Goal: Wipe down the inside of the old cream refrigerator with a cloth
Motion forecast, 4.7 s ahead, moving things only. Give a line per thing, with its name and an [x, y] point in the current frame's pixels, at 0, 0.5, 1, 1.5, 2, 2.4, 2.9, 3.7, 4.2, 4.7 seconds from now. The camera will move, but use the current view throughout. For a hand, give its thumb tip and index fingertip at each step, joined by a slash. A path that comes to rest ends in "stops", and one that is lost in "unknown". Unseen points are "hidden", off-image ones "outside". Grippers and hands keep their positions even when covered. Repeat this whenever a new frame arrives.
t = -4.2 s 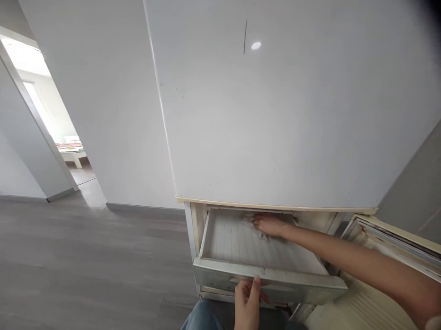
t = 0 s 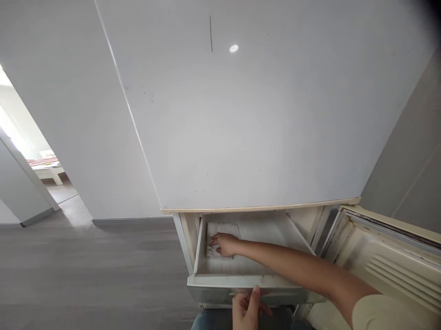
white cleaning cloth: [222, 242] [272, 247] [241, 249] [229, 252] [282, 252] [256, 268] [219, 271] [221, 277] [260, 273] [297, 269]
right hand: [219, 251]/[212, 248] [267, 247]/[261, 241] [239, 259]/[232, 252] [233, 275]/[222, 266] [284, 260]/[274, 260] [254, 275]/[245, 272] [224, 285]/[215, 289] [206, 289]/[208, 285] unknown

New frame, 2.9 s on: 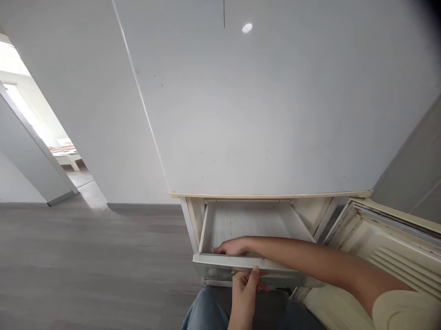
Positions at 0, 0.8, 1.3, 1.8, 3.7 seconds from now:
white cleaning cloth: [222, 252] [224, 256] [261, 256] [298, 255] [262, 272]
left hand: [256, 264]/[267, 276] [255, 264]/[262, 278] [258, 265]/[261, 280] [257, 265]/[262, 278] [257, 274]/[254, 272]
right hand: [226, 264]/[218, 267] [210, 265]/[212, 262] unknown

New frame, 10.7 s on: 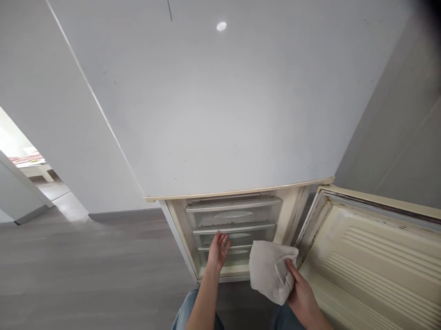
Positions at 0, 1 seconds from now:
white cleaning cloth: [271, 270] [285, 286]
translucent freezer drawer: [235, 236] [237, 251]
left hand: [218, 232]/[221, 232] [222, 256]/[224, 260]
right hand: [283, 260]/[277, 257] [297, 276]/[291, 273]

